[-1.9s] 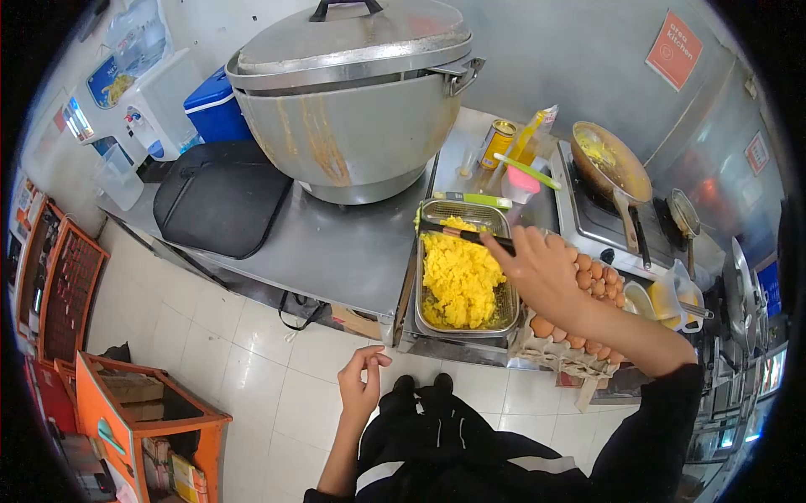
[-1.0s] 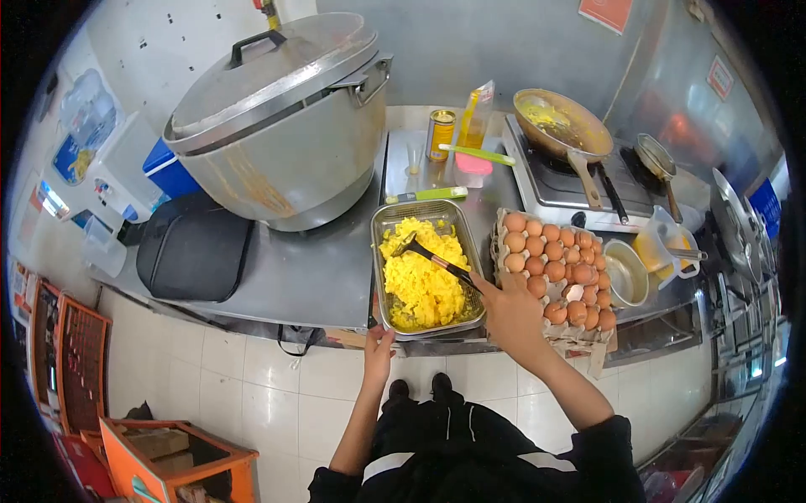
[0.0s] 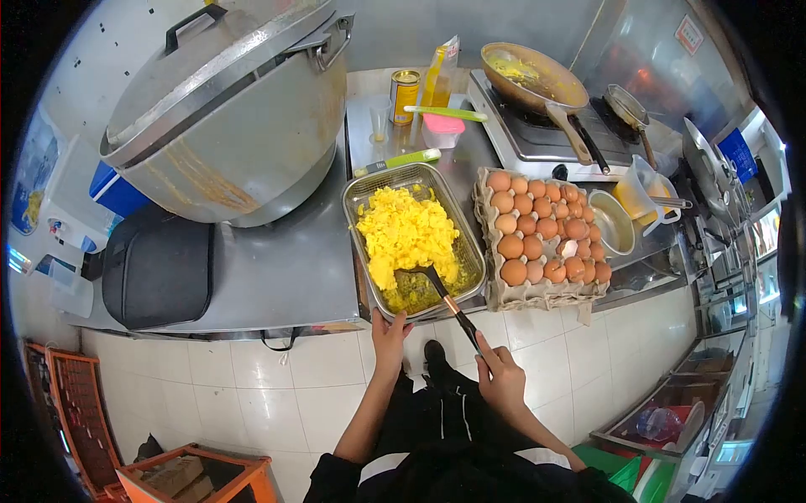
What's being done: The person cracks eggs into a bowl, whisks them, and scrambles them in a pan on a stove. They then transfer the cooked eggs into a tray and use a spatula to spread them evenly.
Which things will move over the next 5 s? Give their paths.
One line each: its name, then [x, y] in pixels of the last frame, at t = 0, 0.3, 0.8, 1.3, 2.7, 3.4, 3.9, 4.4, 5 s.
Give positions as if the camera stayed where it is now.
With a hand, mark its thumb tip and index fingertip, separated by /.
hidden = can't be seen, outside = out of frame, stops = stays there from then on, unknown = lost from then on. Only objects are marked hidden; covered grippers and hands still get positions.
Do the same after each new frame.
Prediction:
black slotted spatula with copper band: [451, 304] [453, 294] [436, 240] [455, 183] [476, 287] [471, 262] [480, 240] [475, 215] [470, 243]
right hand: [480, 362]/[479, 337] [476, 338]/[474, 314] [480, 283]/[477, 260] [515, 175]/[497, 174] [503, 343]/[504, 319] [502, 318]/[503, 296] [529, 287]/[524, 263] [532, 251]/[524, 233] [516, 289]/[511, 269]

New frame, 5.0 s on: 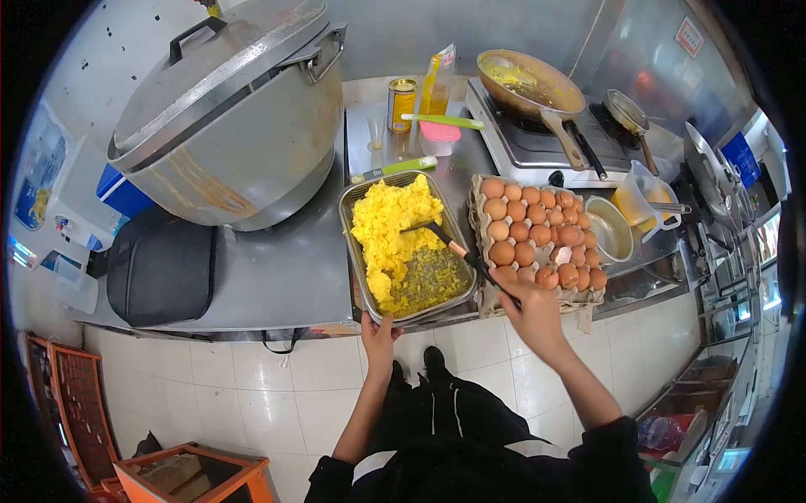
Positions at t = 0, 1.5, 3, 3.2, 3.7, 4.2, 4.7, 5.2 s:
black slotted spatula with copper band: [456, 249] [443, 324] [433, 245] [421, 242] [409, 235] [405, 235] [404, 232] [402, 216]
right hand: [502, 295]/[496, 275] [484, 376]/[480, 353] [487, 293]/[479, 274] [474, 288]/[464, 269] [467, 276]/[455, 255] [457, 280]/[448, 259] [448, 285]/[440, 263] [451, 269]/[443, 245]

